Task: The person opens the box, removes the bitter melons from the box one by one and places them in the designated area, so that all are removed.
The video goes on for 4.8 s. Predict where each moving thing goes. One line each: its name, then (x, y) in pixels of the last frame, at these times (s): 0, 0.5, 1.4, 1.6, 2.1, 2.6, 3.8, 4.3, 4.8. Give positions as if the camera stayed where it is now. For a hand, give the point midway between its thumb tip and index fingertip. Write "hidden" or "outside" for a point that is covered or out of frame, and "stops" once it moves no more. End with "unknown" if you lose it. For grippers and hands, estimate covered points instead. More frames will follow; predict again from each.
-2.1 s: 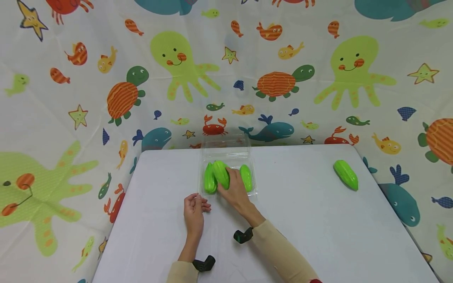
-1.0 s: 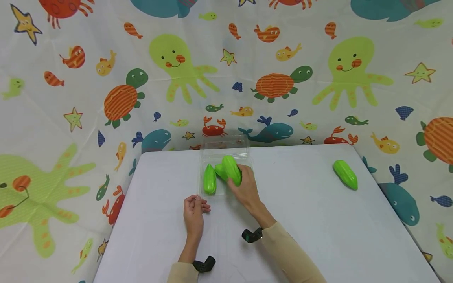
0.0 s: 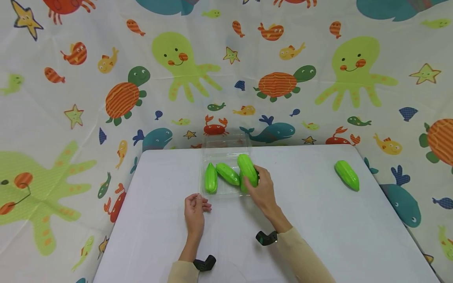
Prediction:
green toy bitter melon: (248, 169) (259, 169) (279, 168) (284, 169) (296, 171) (302, 171) (322, 175) (328, 176) (331, 175)
right hand: (246, 173) (257, 171) (277, 171) (282, 171) (294, 173) (301, 174) (323, 178) (330, 178) (334, 177)

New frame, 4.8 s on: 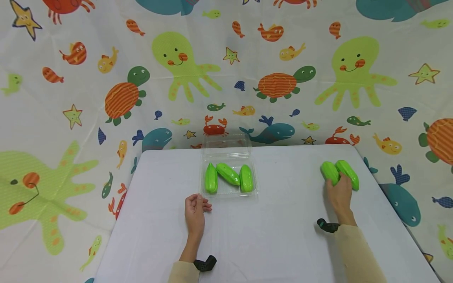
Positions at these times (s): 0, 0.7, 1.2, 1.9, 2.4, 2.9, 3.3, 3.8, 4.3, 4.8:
right hand: (334, 177) (333, 177) (335, 177) (331, 169) (322, 167) (313, 165) (306, 162) (297, 163) (288, 163) (276, 165)

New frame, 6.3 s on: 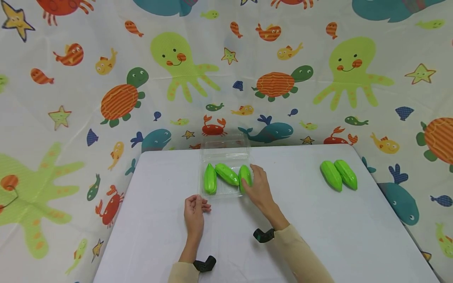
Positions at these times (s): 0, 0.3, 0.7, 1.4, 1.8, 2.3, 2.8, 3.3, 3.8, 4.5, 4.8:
right hand: (243, 173) (240, 175) (238, 176) (236, 180) (236, 180) (235, 180) (235, 181) (235, 179) (236, 177) (238, 175) (240, 175)

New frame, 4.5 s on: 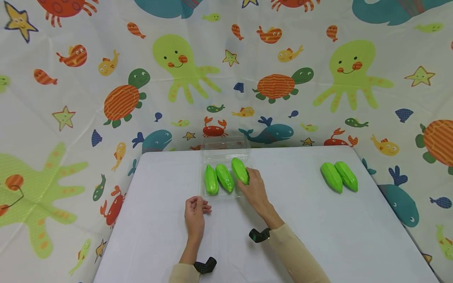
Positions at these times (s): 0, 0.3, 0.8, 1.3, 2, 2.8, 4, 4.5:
green toy bitter melon: (240, 171) (242, 171) (247, 170) (253, 168) (262, 168) (279, 169) (304, 171) (309, 174)
right hand: (238, 175) (240, 175) (245, 175) (251, 174) (261, 174) (278, 174) (305, 177) (312, 179)

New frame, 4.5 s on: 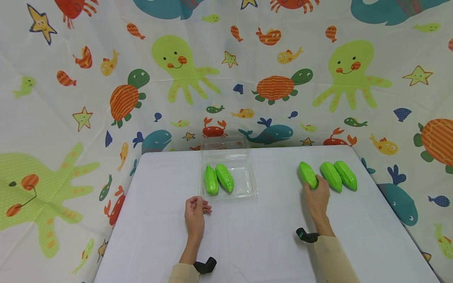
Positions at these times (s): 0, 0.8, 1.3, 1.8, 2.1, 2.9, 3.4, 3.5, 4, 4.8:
green toy bitter melon: (308, 175) (316, 176) stops
right hand: (310, 181) (318, 182) (320, 182) (320, 181) (321, 182) (321, 178) (317, 174) (315, 173) (310, 171) (301, 169)

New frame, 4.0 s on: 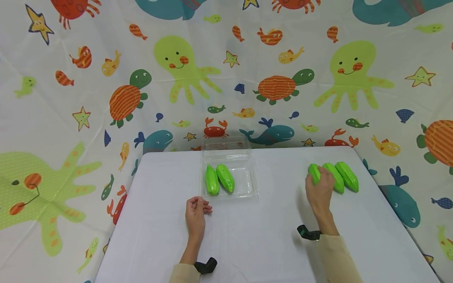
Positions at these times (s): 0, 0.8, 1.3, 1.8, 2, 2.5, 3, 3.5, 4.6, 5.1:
right hand: (311, 172) (303, 170) (295, 169) (287, 169) (284, 168) (276, 170) (266, 172) (259, 173) (240, 176) (234, 177)

